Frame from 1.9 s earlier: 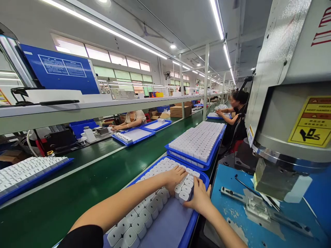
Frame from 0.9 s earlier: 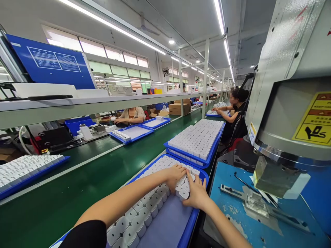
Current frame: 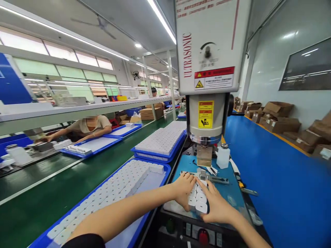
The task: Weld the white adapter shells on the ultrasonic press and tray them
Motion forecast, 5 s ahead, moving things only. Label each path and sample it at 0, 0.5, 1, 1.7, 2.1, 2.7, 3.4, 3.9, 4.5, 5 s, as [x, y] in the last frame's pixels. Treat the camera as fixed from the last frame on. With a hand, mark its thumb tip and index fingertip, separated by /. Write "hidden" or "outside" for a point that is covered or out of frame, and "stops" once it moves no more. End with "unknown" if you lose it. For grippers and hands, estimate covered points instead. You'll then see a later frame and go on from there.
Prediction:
bunch of white adapter shells: [198, 197] [220, 201] [220, 200] stops
white adapter shell: hidden hidden [224, 188] [210, 172] [203, 174] [203, 177] [203, 177] [203, 177] [203, 172] [188, 168]
white adapter shell: hidden hidden [228, 213] [228, 213] [228, 213] [228, 213] [228, 213] [232, 209] [240, 212] [236, 213]
left hand: [190, 215]/[197, 181] [216, 218]/[218, 183] [218, 218]/[222, 183] [185, 188]/[187, 187] [183, 188]/[186, 189] [182, 199]/[185, 197] [179, 205]/[183, 200] [179, 203]/[183, 200] [208, 173]/[200, 170] [191, 170]/[187, 169]
right hand: [205, 218]/[198, 181] [232, 225]/[221, 185] [233, 194]/[225, 190] [215, 173]/[211, 172] [208, 174]/[204, 174] [238, 195]/[238, 190] [238, 222]/[235, 212] [238, 216]/[238, 213] [248, 217]/[248, 215] [245, 219]/[246, 216]

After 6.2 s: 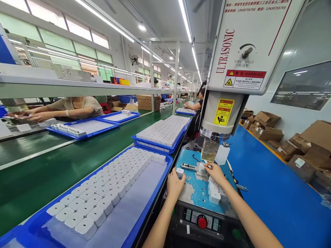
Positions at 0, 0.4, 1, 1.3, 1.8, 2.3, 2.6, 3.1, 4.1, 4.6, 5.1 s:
white adapter shell: [202, 167] [204, 169] [202, 168] [204, 170] [204, 170] [204, 170] [204, 170] [204, 165] [177, 177] stops
white adapter shell: hidden hidden hidden hidden [222, 187] [222, 187] [223, 186] [227, 186] [213, 168] [204, 167] [203, 168]
left hand: [182, 175]/[176, 168] [182, 174]/[176, 169] [180, 186]/[180, 187] [181, 189]/[181, 193] [179, 191]/[181, 192] [179, 188]/[180, 194] [190, 178]/[191, 183] [207, 168]/[200, 166] [180, 179]/[175, 175] [176, 182]/[175, 183] [177, 186]/[178, 190]
right hand: [206, 167]/[204, 168] [208, 169]/[205, 169] [207, 169]/[204, 170] [210, 170]/[208, 167] [223, 211]/[224, 203] [230, 194]/[223, 187] [228, 192]/[223, 187] [233, 189]/[230, 186] [217, 170]/[216, 168] [208, 168]/[205, 166] [206, 168]/[205, 169]

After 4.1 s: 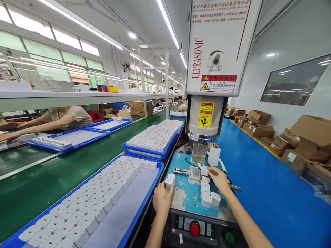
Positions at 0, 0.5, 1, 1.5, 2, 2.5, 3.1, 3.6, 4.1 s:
white adapter shell: [205, 171] [196, 171] [196, 172] [196, 174] [196, 174] [196, 174] [196, 169] [181, 188] [167, 188]
white adapter shell: [215, 198] [215, 198] [215, 198] [215, 198] [215, 198] [218, 197] [223, 194] [223, 195] [210, 172]
left hand: [172, 186]/[167, 182] [168, 190]/[166, 191] [168, 193]/[169, 197] [170, 198]/[169, 204] [170, 197]/[171, 203] [185, 190]/[186, 193] [199, 172]/[194, 170] [184, 187]/[180, 184] [169, 191]/[162, 185]
right hand: [209, 172]/[208, 170] [201, 171]/[198, 170] [199, 171]/[197, 172] [212, 176]/[210, 175] [221, 205]/[222, 199] [222, 201]/[220, 198] [229, 200]/[227, 196] [228, 200]/[226, 197] [213, 174]/[213, 174]

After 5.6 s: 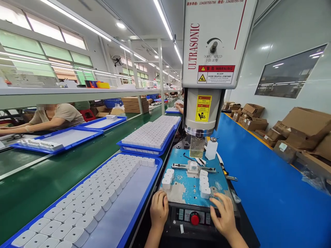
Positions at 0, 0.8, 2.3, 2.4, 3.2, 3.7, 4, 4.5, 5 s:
white adapter shell: [193, 166] [193, 166] [193, 166] [193, 166] [194, 164] [188, 171] [166, 194] [164, 190] [164, 190]
white adapter shell: [203, 173] [203, 173] [203, 173] [203, 173] [204, 172] [206, 168] [201, 166] [197, 165] [192, 166]
left hand: [164, 197]/[167, 195] [164, 198]/[168, 196] [164, 198]/[167, 196] [164, 198]/[168, 196] [197, 164]/[192, 163] [191, 172]/[185, 166] [169, 194]/[165, 189] [167, 189]/[159, 184] [162, 195]/[161, 197]
right hand: [213, 205]/[210, 199] [215, 204]/[213, 198] [206, 173]/[202, 174] [206, 174]/[202, 174] [208, 174]/[204, 174] [209, 170]/[206, 168] [204, 168]/[201, 166] [201, 166]/[199, 164] [197, 166]/[195, 165]

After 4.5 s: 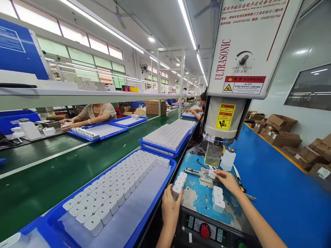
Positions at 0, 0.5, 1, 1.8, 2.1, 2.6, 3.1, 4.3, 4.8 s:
white adapter shell: [213, 173] [207, 172] [192, 177] stops
white adapter shell: [219, 205] [219, 205] [219, 205] [219, 205] [219, 205] [218, 204] [223, 202] [231, 191] [209, 172]
left hand: [180, 191]/[172, 184] [175, 196]/[173, 197] [178, 199]/[180, 203] [178, 201]/[180, 204] [179, 200]/[181, 203] [190, 210]/[194, 214] [207, 179]/[204, 175] [199, 193]/[199, 188] [194, 211]/[200, 202]
right hand: [216, 175]/[214, 173] [211, 174]/[208, 173] [223, 180]/[218, 179] [229, 225]/[226, 217] [229, 220]/[226, 215] [225, 208]/[221, 203] [233, 206]/[230, 203] [239, 195]/[236, 191] [214, 172]/[212, 173]

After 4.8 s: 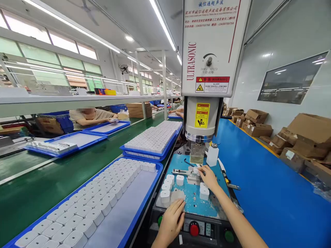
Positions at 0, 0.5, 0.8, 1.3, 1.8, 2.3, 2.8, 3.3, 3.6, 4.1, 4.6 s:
white adapter shell: [196, 171] [194, 172] [195, 175] [195, 175] [195, 175] [197, 173] [188, 177] [178, 183] stops
white adapter shell: [204, 193] [204, 193] [204, 193] [204, 193] [209, 193] [210, 191] [210, 192] [207, 172] [197, 170] [194, 172] [193, 173]
left hand: [182, 214]/[188, 203] [183, 214]/[187, 203] [180, 214]/[187, 208] [181, 211]/[186, 207] [192, 181]/[190, 178] [199, 169]/[191, 166] [186, 182]/[179, 181] [184, 191]/[182, 188] [183, 204]/[187, 201] [182, 206]/[187, 200] [182, 212]/[186, 201]
right hand: [200, 170]/[198, 171] [198, 171]/[197, 173] [211, 210]/[210, 210] [209, 198]/[206, 192] [215, 196]/[213, 194] [216, 195]/[214, 192] [216, 196]/[213, 193] [210, 174]/[207, 172] [200, 169]/[197, 169] [197, 171]/[195, 173] [210, 210]/[208, 205]

